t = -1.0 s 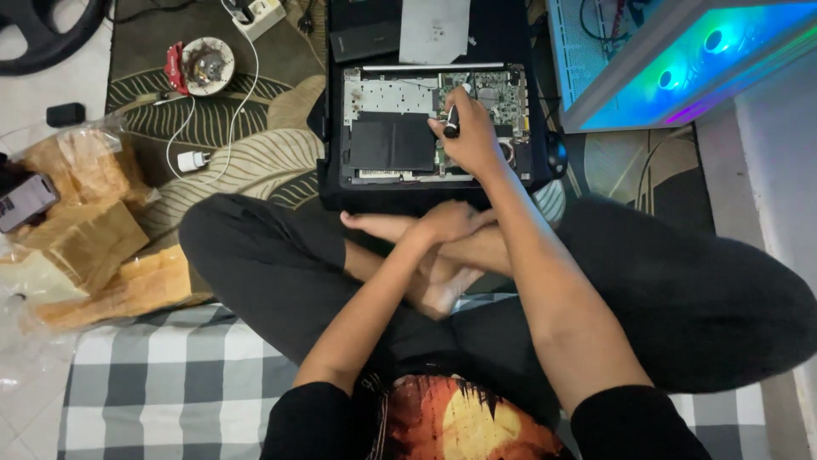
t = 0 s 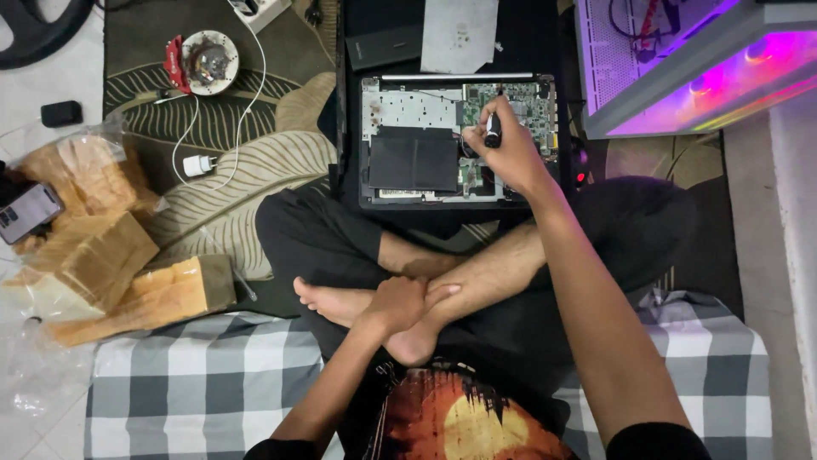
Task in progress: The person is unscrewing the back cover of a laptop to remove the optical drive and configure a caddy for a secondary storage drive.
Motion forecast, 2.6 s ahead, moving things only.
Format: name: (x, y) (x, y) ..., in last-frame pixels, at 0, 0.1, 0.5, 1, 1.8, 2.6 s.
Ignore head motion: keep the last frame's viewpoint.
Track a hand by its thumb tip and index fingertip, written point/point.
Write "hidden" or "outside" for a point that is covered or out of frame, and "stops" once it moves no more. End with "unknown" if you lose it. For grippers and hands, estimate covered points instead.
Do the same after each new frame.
black and white screwdriver: (494, 126) (492, 127) (496, 128) (503, 136) (514, 145) (526, 154)
left hand: (456, 288)/(423, 293) (459, 285)/(425, 294) (445, 282)/(426, 289) (444, 273)/(442, 268) (438, 169)/(429, 130) (418, 138)/(421, 134)
right hand: (466, 133)/(481, 123) (464, 135)/(480, 125) (466, 130)/(481, 124) (475, 131)/(489, 131) (499, 136)/(499, 131) (505, 141)/(513, 136)

